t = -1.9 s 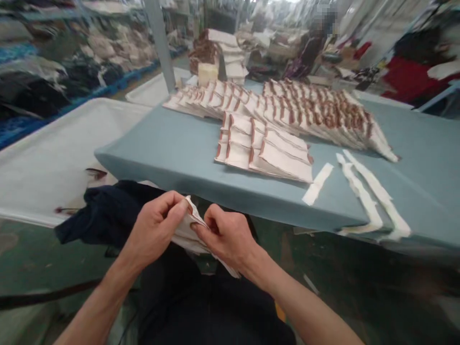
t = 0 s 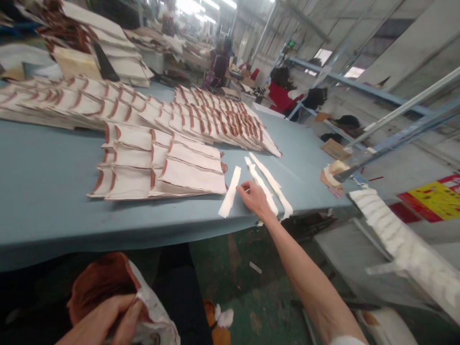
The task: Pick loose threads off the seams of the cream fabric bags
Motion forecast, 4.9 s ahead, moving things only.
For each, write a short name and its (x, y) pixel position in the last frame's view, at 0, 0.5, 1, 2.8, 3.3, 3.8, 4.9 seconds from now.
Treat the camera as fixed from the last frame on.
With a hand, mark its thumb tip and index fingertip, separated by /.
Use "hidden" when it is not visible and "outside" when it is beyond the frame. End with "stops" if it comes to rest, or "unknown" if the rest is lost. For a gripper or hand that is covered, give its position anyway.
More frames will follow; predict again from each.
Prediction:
cream fabric bag with brown lining: hidden (179, 298) (194, 293) (202, 269) (192, 285) hidden outside
white tape strip: (230, 192) (233, 190) (233, 191) hidden (213, 152) (97, 264) outside
right hand: (237, 190)/(240, 189) (223, 216)/(225, 215) (230, 206)/(232, 214) unknown

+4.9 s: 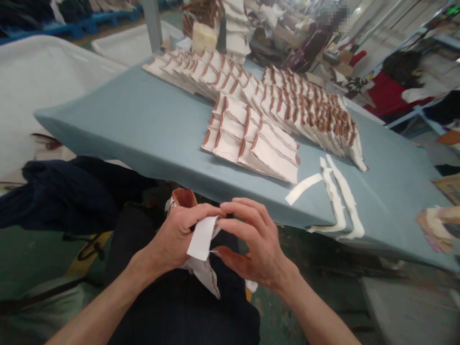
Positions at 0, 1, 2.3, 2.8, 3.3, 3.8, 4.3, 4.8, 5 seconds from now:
cream fabric bag with brown lining: (198, 254) (161, 247) (166, 264) (158, 265) (162, 266) (163, 264) (160, 251) (162, 253) (163, 254)
white tape strip: (203, 238) (195, 244) (176, 254) (173, 258) (176, 257) (178, 261) (183, 263) (190, 272) (193, 276)
left hand: (218, 224)/(226, 224) (166, 263)/(157, 271) (172, 237)/(161, 270) unknown
right hand: (219, 242)/(217, 227) (192, 236)/(194, 248) (167, 253)/(186, 251) (156, 262)/(182, 254) (158, 261)/(185, 251) (156, 262)/(185, 253) (159, 262)/(184, 252) (163, 263)/(186, 257) (169, 261)/(189, 259)

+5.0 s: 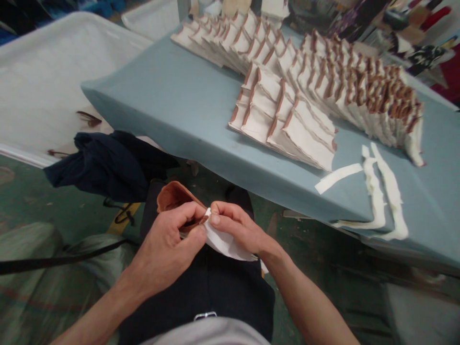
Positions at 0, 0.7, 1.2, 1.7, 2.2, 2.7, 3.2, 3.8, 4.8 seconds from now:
cream fabric bag with brown lining: (194, 217) (198, 222) (193, 236) (193, 236) (193, 238) (197, 235) (205, 234) (208, 238) (226, 239)
white tape strip: (221, 240) (223, 257) (214, 285) (205, 281) (208, 283) (208, 284) (217, 290) (224, 293) (232, 279)
left hand: (203, 225)/(206, 235) (204, 225)/(204, 232) (195, 230)/(202, 242) (188, 226)/(195, 228) (190, 228)/(198, 235) (192, 234)/(209, 234) (196, 235)/(211, 219) (215, 231)/(200, 247) (226, 236)/(199, 247)
right hand: (202, 221)/(216, 226) (218, 205)/(229, 219) (183, 245)/(202, 214) (197, 227)/(222, 228) (198, 234)/(223, 233) (208, 218)/(215, 237) (211, 240)/(231, 250) (227, 236)/(228, 247) (229, 238)/(229, 247)

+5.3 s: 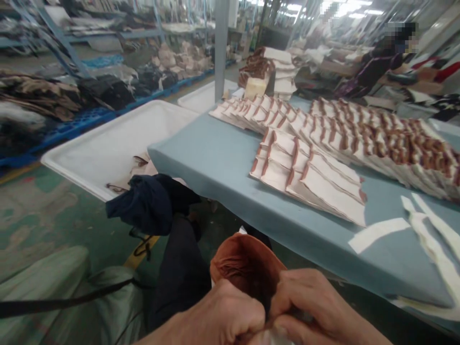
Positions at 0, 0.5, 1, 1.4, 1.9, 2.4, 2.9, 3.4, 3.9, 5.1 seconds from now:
cream fabric bag with brown lining: (246, 283) (270, 260) hidden hidden hidden hidden hidden hidden hidden hidden
white tape strip: (260, 300) (260, 254) hidden hidden hidden hidden hidden hidden hidden hidden
cream fabric bag with brown lining: (263, 156) (263, 156) (263, 156) (270, 155) (269, 165) (238, 214) (269, 247) (267, 262) (261, 270) (230, 261)
bunch of cream bags with brown trim: (329, 184) (329, 184) (329, 184) (331, 176) (311, 162) (330, 179) (326, 183) stops
left hand: (254, 337)/(235, 341) (245, 210)/(217, 235) unknown
right hand: (272, 323)/(282, 334) (308, 233)/(295, 240) (285, 233)/(278, 247) (285, 192)/(294, 182) (325, 181)/(314, 183) (303, 189)/(299, 177) (286, 262)/(273, 256) (294, 283)/(278, 276) (289, 283)/(275, 277) (225, 273)/(242, 271)

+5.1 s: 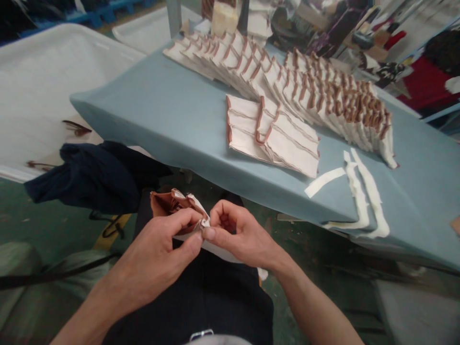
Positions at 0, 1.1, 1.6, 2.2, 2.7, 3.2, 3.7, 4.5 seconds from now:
cream fabric bag with brown lining: (195, 222) (201, 228) (205, 228) (206, 228) (211, 241) (208, 244) (209, 247) (201, 245)
left hand: (201, 230)/(206, 239) (203, 219)/(205, 234) (212, 224)/(216, 241) (210, 220)/(209, 239) (205, 224)/(206, 245) (206, 230)/(198, 252) (208, 227)/(204, 243) (184, 220)/(186, 237)
right hand: (192, 236)/(213, 230) (210, 224)/(209, 227) (222, 232)/(221, 239) (219, 235)/(214, 238) (213, 229)/(209, 230) (210, 224)/(209, 231) (216, 212)/(218, 223) (187, 227)/(193, 223)

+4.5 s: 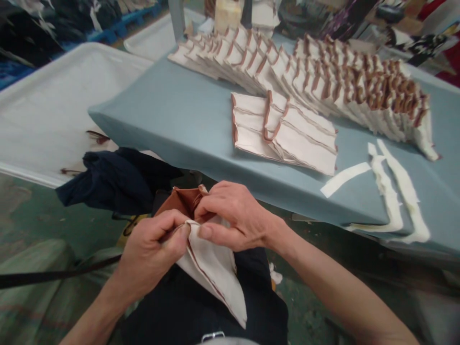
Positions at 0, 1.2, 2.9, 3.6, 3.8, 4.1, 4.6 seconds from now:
stack of white tape strips: (344, 176) (344, 176) (344, 176) (348, 170) (349, 170) (351, 170) (357, 170)
cream fabric bag with brown lining: (205, 251) (207, 252) (226, 228) (260, 223) (269, 221) (282, 219) (282, 224)
right hand: (188, 233)/(198, 227) (201, 231)/(211, 234) (231, 234)/(227, 223) (334, 190)/(338, 185) (320, 193)/(328, 186) (333, 187)/(330, 190) (345, 184)/(335, 190)

